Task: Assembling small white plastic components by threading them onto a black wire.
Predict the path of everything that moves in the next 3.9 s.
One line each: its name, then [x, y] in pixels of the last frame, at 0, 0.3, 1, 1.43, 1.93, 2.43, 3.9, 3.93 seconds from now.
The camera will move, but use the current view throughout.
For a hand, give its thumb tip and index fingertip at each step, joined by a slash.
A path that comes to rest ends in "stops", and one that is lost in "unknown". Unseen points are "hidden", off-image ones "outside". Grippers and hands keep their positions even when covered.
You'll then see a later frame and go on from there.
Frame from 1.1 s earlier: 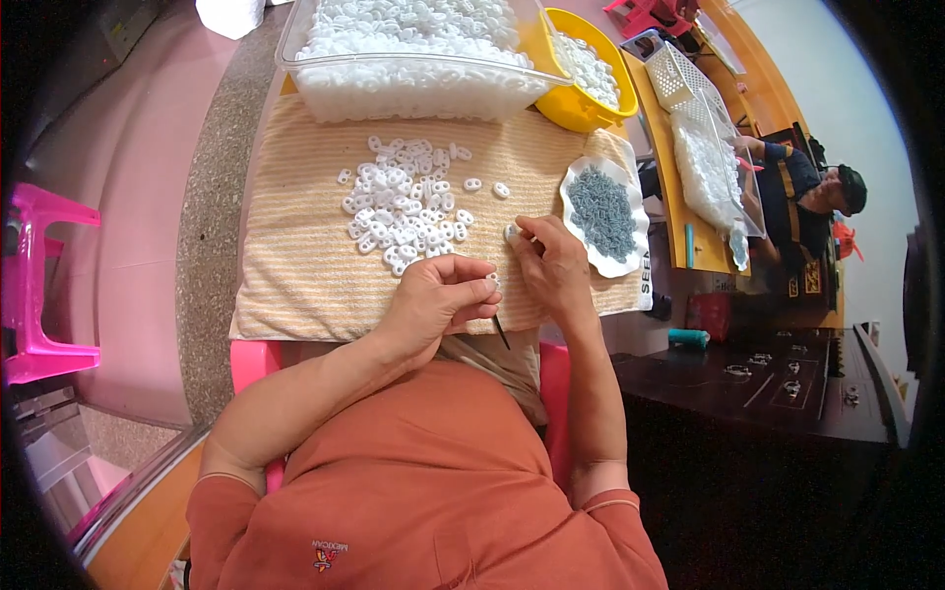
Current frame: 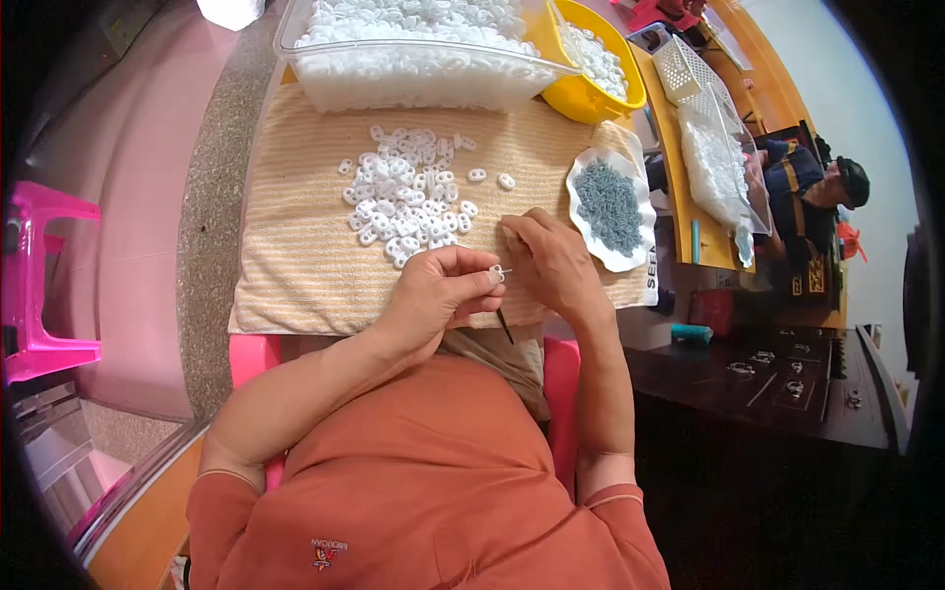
right hand: [524, 247]/[515, 224] [517, 262]/[512, 238] [517, 276]/[510, 248] [513, 279]/[509, 252] [517, 278]/[511, 253] [516, 278]/[509, 252] [509, 288]/[499, 258] [509, 288]/[499, 258]

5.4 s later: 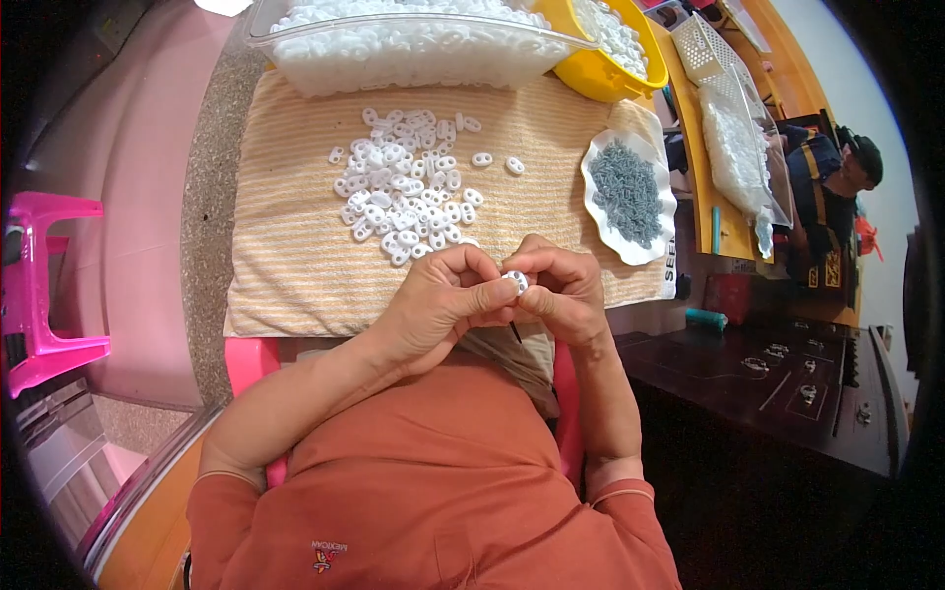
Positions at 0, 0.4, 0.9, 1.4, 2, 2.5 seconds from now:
white oval two-hole plastic housing: [515, 282] [514, 276] [538, 251] hidden hidden hidden
right hand: [521, 298]/[506, 267] [519, 295]/[506, 265] [537, 260]/[538, 246] [695, 146]/[701, 134] [591, 125]/[595, 112] [507, 173]/[507, 154]

